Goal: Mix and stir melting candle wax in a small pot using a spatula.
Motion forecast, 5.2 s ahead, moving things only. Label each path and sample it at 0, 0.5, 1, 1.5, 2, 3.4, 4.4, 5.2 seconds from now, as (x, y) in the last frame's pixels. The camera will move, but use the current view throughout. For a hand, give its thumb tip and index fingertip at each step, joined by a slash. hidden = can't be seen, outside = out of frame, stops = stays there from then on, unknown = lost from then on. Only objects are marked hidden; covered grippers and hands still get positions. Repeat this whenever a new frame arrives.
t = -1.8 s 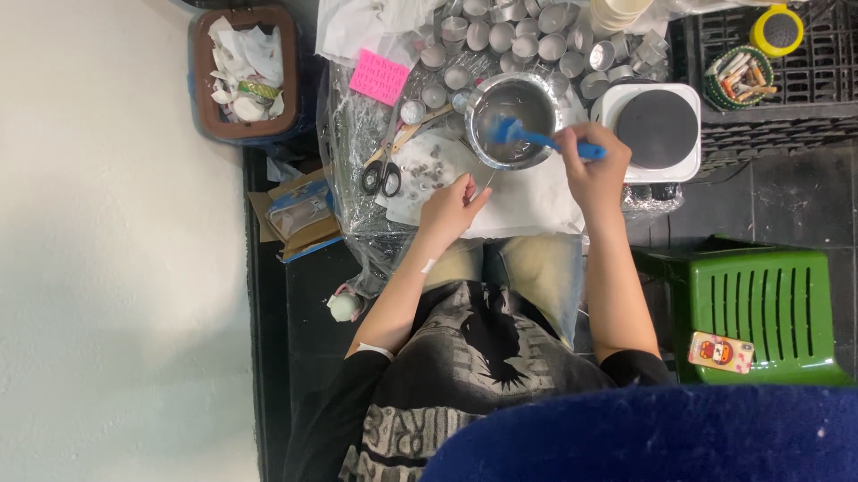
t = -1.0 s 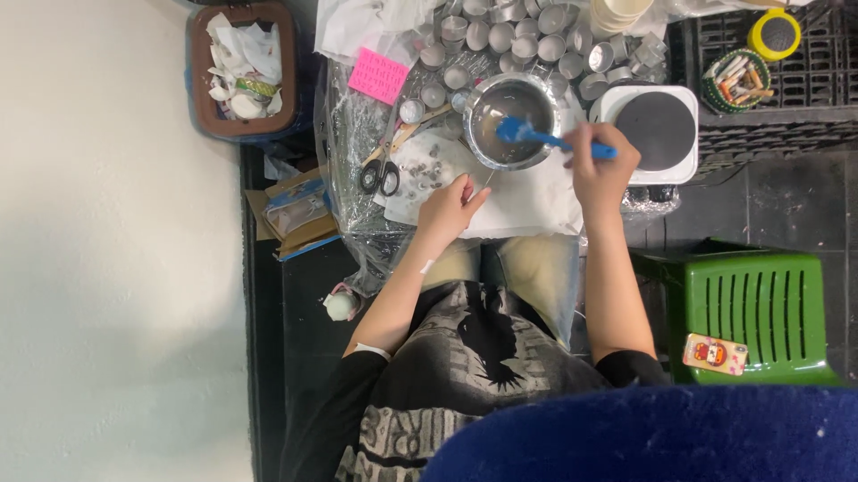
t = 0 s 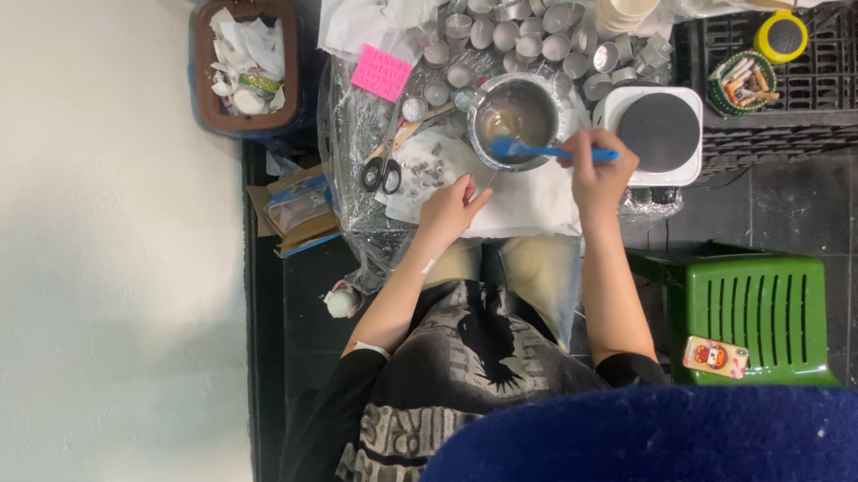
blue silicone spatula: (552, 151) (546, 139) (548, 138) (552, 140) (553, 148) (588, 138) (568, 174) (597, 141)
right hand: (580, 126)/(570, 139) (575, 124)/(568, 137) (571, 124)/(566, 135) (568, 126)/(565, 136) (578, 124)/(569, 138) (593, 179)/(611, 174) (592, 174)/(588, 179) (625, 175)/(628, 171)

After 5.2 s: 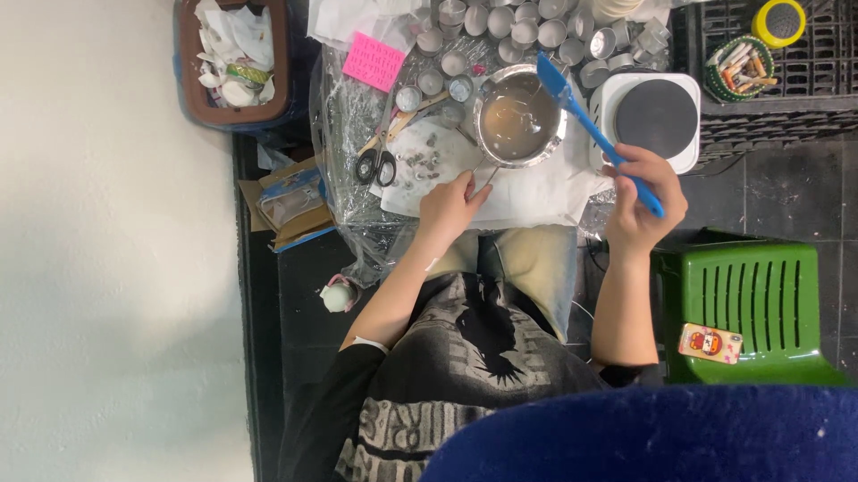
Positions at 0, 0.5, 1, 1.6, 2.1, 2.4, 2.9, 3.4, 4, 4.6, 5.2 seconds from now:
blue silicone spatula: (597, 133) (594, 134) (544, 147) (539, 143) (541, 143) (538, 148) (538, 145) (540, 138) (549, 143) (547, 135) (545, 128)
left hand: (489, 189)/(468, 195) (490, 189)/(468, 194) (491, 190)/(468, 198) (489, 193)/(472, 162) stops
right hand: (626, 168)/(628, 163) (622, 174)/(619, 170) (564, 145)/(567, 152) (550, 132)/(555, 144) (553, 123)/(556, 140) (557, 120)/(556, 139) (558, 117)/(557, 134) (564, 112)/(557, 129) (566, 107)/(560, 125) (562, 110)/(559, 126) (567, 105)/(561, 124)

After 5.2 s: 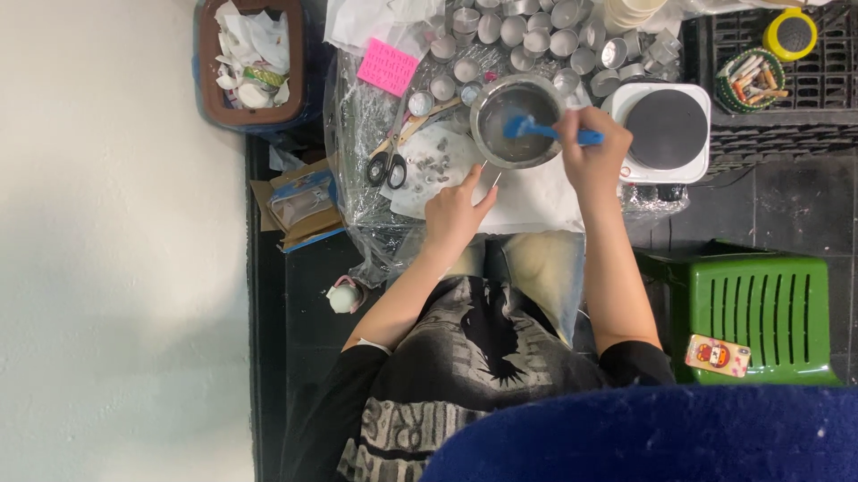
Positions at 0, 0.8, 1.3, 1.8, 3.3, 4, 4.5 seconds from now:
blue silicone spatula: (551, 131) (554, 141) (557, 140) (557, 152) (562, 163) (606, 139) (572, 169)
left hand: (495, 190)/(479, 165) (494, 189)/(480, 169) (495, 190)/(479, 169) (495, 192)/(481, 176) (504, 203)/(488, 198) stops
right hand: (573, 108)/(567, 128) (576, 106)/(571, 130) (584, 109)/(574, 127) (598, 136)/(589, 151) (615, 162)/(595, 169) (629, 187)/(630, 169) (599, 166)/(592, 173)

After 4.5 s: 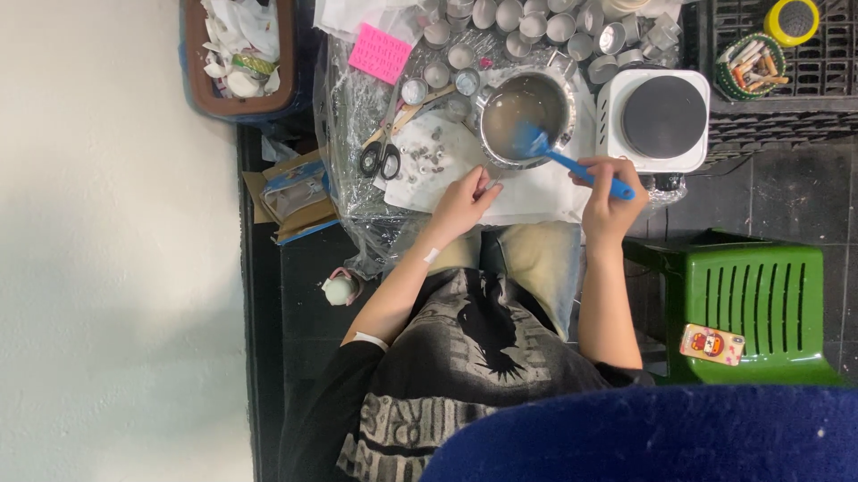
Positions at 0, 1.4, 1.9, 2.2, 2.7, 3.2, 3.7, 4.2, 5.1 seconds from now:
blue silicone spatula: (571, 163) (577, 149) (571, 149) (570, 155) (563, 151) (546, 149) (548, 152) (547, 151) (537, 158)
small steel wax pot: (526, 118) (511, 121) (519, 123) (521, 124) (516, 124) (509, 122) (511, 124) (512, 126) (510, 131)
right hand: (598, 160)/(590, 167) (594, 155)/(594, 159) (596, 141)/(589, 152) (597, 142)/(588, 156) (584, 141)/(578, 152) (560, 144)/(565, 154) stops

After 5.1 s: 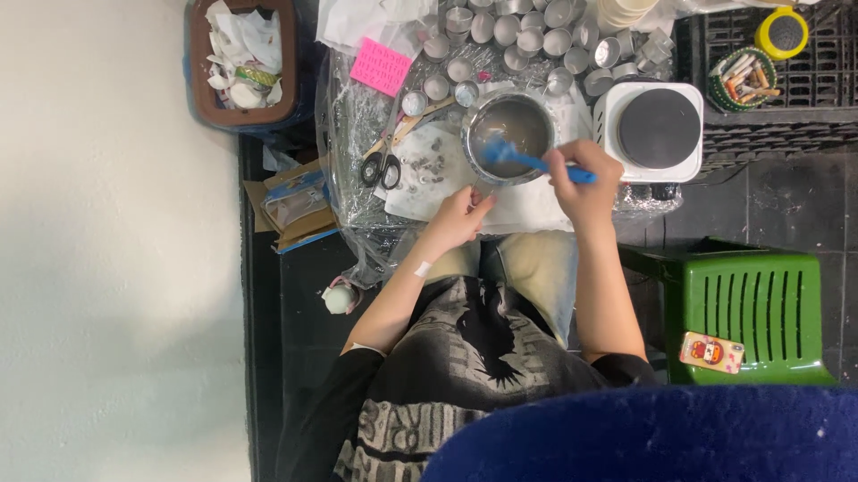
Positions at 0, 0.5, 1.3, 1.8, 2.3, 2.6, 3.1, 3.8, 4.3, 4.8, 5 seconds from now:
blue silicone spatula: (536, 163) (540, 165) (536, 161) (541, 151) (540, 156) (541, 165) (571, 151) (586, 151) (605, 145) (575, 161) (574, 180)
small steel wax pot: (509, 137) (512, 137) (514, 137) (511, 137) (509, 137) (511, 137) (513, 135) (519, 137) (516, 134) (520, 134) (527, 134)
right hand: (562, 144)/(562, 157) (566, 146)/(565, 161) (566, 146)/(562, 161) (564, 138)/(562, 152) (560, 143)/(559, 155) (563, 139)/(562, 153) (597, 143)/(589, 151) (605, 175)/(614, 174) (615, 199)/(638, 185) (585, 179)/(599, 182) (606, 177)/(602, 186)

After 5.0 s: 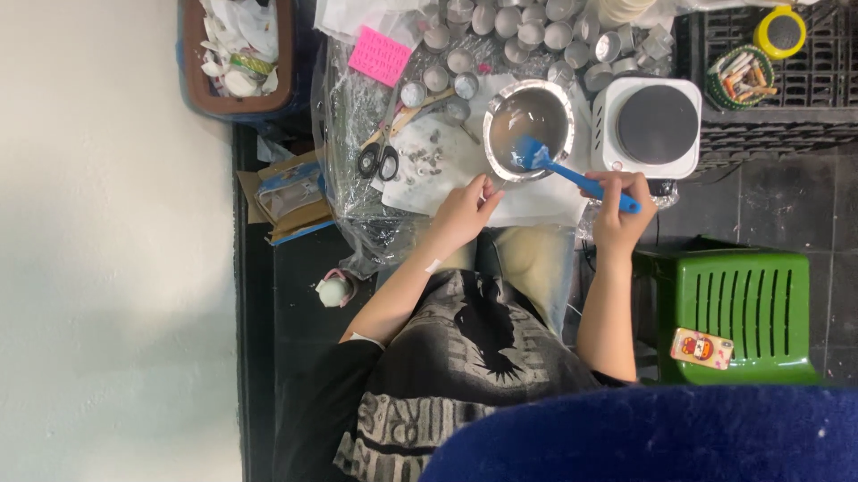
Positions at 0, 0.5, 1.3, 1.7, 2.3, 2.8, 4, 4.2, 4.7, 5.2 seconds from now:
blue silicone spatula: (575, 177) (595, 148) (586, 154) (571, 155) (599, 146) (565, 162) (556, 161) (584, 146) (588, 152) (562, 162)
right hand: (607, 174)/(604, 183) (650, 162)/(639, 168) (608, 166)/(606, 172) (623, 166)/(607, 173) (611, 180)/(618, 177) (620, 164)/(601, 173) (613, 172)/(592, 179) (633, 166)/(616, 169) (606, 181)/(606, 174) (606, 169)/(593, 175)

